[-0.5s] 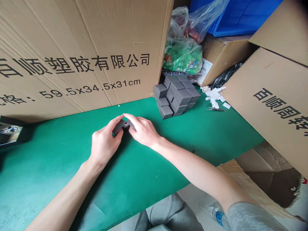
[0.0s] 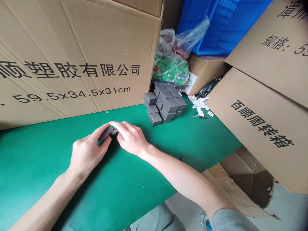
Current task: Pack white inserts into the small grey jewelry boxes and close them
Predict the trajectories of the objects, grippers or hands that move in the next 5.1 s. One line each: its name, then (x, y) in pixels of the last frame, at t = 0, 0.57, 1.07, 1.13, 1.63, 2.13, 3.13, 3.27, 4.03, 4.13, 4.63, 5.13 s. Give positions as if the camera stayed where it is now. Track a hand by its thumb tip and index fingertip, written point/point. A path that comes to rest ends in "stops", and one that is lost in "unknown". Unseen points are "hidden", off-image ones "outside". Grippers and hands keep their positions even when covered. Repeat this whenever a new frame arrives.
small grey hinged jewelry box: (109, 132) (99, 127) (102, 127) (102, 127) (103, 127) (104, 128) (104, 128) (104, 128) (94, 125) (91, 126) (90, 127) (99, 130)
flat white lid liner: hidden hidden hidden hidden hidden hidden hidden (206, 110) (119, 136) (114, 137) (115, 136) (119, 130)
white slotted foam ring insert: hidden hidden hidden hidden hidden hidden (201, 112) (204, 109) (101, 159) stops
left hand: (106, 136)/(107, 125) (99, 132)/(99, 121) (100, 132)/(99, 123) (100, 132)/(99, 123) (101, 132)/(100, 122) (103, 132)/(102, 123) (102, 132)/(102, 124) (102, 132)/(102, 123) (95, 126)/(94, 122) (92, 124)/(91, 124) (80, 122)/(88, 123) (95, 127)/(96, 128)
right hand: (121, 132)/(110, 124) (115, 132)/(108, 123) (115, 152)/(102, 153) (122, 154)/(110, 154) (208, 104)/(214, 106) (201, 110)/(203, 113) (199, 111)/(203, 109) (203, 107)/(207, 106) (113, 143)/(113, 134) (112, 144)/(111, 133) (119, 136)/(112, 137) (122, 127)/(121, 129)

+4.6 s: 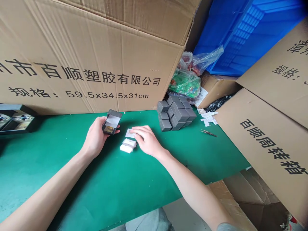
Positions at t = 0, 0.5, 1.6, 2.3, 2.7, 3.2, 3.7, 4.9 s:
small grey hinged jewelry box: (112, 123) (118, 126) (130, 133) (130, 135) (130, 138) (130, 143) (130, 142) (111, 125)
flat white lid liner: (130, 133) (135, 129) (129, 132) (129, 133) (130, 137) (130, 141) (129, 139) (109, 119)
left hand: (106, 117)/(111, 119) (116, 123)/(117, 124) (133, 133)/(133, 124) (133, 134)/(132, 127) (132, 135)/(132, 131) (130, 136)/(130, 132) (127, 135)/(129, 128) (108, 119)/(110, 119)
right hand: (134, 134)/(127, 134) (138, 127)/(136, 128) (137, 135)/(130, 130) (137, 134)/(131, 131) (136, 133)/(136, 122) (136, 134)/(133, 132) (134, 135)/(131, 126) (124, 152)/(127, 142)

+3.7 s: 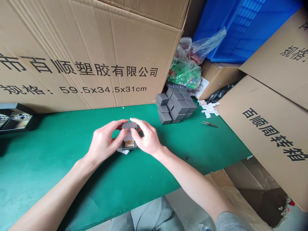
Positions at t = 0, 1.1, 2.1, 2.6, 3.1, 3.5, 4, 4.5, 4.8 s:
small grey hinged jewelry box: (129, 136) (110, 120) (124, 129) (128, 125) (132, 122) (131, 122) (133, 124) stops
flat white lid liner: (128, 133) (107, 114) hidden hidden hidden hidden hidden hidden hidden
white slotted foam ring insert: (125, 150) (125, 144) (129, 135) (130, 130) (132, 125) (132, 125) (133, 129) (132, 130) (132, 131)
left hand: (126, 129)/(127, 122) (106, 115)/(108, 115) (124, 124)/(123, 115) (115, 117)/(120, 116) (124, 121)/(128, 118) (124, 121)/(130, 117) (127, 125)/(132, 119) stops
right hand: (133, 129)/(129, 120) (124, 146)/(126, 136) (132, 138)/(126, 134) (131, 136)/(126, 129) (134, 132)/(127, 124) (136, 128)/(136, 126) (136, 123)/(138, 124) (136, 125)/(138, 123) (135, 126)/(138, 122)

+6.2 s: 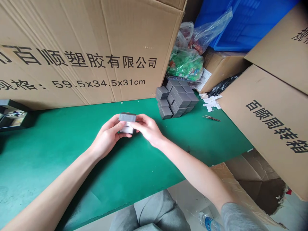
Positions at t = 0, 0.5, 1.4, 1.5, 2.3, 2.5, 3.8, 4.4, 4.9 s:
small grey hinged jewelry box: (127, 123) (124, 116) (127, 119) (126, 120) (132, 121) (132, 123) (133, 118) (129, 119) (128, 119)
flat white lid liner: hidden (124, 114) (128, 118) (127, 118) hidden hidden (133, 115) (130, 117) (128, 116)
white slotted foam ring insert: (127, 129) (126, 121) (128, 125) (128, 125) (131, 127) (131, 128) (133, 123) (131, 124) (130, 124)
left hand: (127, 120)/(132, 117) (126, 118)/(130, 116) (127, 119)/(131, 115) (127, 119)/(131, 115) (130, 121)/(134, 114) (131, 122)/(135, 115) (120, 115)/(122, 118) (131, 121)/(131, 118) (130, 120)/(130, 117)
right hand: (128, 124)/(132, 120) (128, 126)/(128, 115) (130, 120)/(129, 116) (130, 121)/(130, 117) (130, 121)/(131, 117) (129, 122)/(131, 119) (134, 117)/(133, 120) (131, 120)/(130, 116) (133, 120)/(130, 115)

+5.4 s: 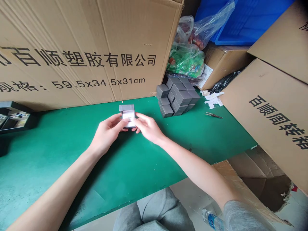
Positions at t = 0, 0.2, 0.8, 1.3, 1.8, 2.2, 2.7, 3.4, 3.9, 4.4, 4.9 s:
small grey hinged jewelry box: (128, 116) (127, 115) (128, 115) (130, 115) (130, 115) (129, 115) (129, 116) (130, 121) (128, 123) (127, 125) (126, 125)
flat white lid liner: (128, 114) (128, 113) (128, 113) (130, 113) (130, 113) (129, 113) (130, 114) (130, 118) (129, 120) (127, 122) (126, 122)
white slotted foam ring insert: (129, 121) (128, 118) (128, 118) (131, 119) (131, 119) (130, 119) (131, 120) (131, 127) (130, 130) (130, 131) (128, 132)
left hand: (130, 119)/(130, 115) (132, 121)/(131, 115) (134, 123)/(131, 116) (130, 122)/(130, 114) (132, 123)/(131, 114) (131, 122)/(132, 117) (133, 123)/(135, 116) (131, 122)/(133, 122) (126, 121)/(126, 116) (122, 122)/(123, 117) (126, 120)/(123, 118)
right hand: (132, 120)/(130, 113) (130, 123)/(129, 113) (131, 123)/(126, 114) (133, 121)/(129, 112) (132, 121)/(128, 113) (131, 123)/(129, 112) (131, 121)/(131, 114) (131, 120)/(134, 121) (130, 123)/(135, 126) (129, 124)/(134, 128) (129, 122)/(133, 129)

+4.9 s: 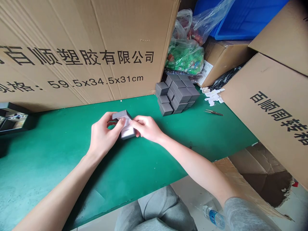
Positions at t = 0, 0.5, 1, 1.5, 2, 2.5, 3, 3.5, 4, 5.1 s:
small grey hinged jewelry box: (125, 124) (124, 127) (122, 125) (121, 122) (129, 113) stops
flat white lid liner: (125, 121) (124, 123) (122, 122) (120, 119) (126, 109) (128, 111) stops
white slotted foam ring insert: (127, 132) (126, 132) (125, 130) (125, 127) (131, 117) stops
left hand: (124, 120)/(122, 118) (126, 120)/(121, 116) (122, 118)/(118, 114) (120, 116)/(115, 113) (134, 125)/(118, 104) (131, 124)/(121, 104) (130, 123)/(119, 103) (130, 123)/(120, 106) stops
right hand: (128, 121)/(132, 128) (128, 122)/(134, 132) (134, 124)/(128, 127) (127, 136)/(125, 111) (132, 125)/(134, 104) (131, 121)/(129, 109) (132, 125)/(133, 103) (132, 124)/(132, 104) (132, 123)/(132, 105) (133, 121)/(132, 106)

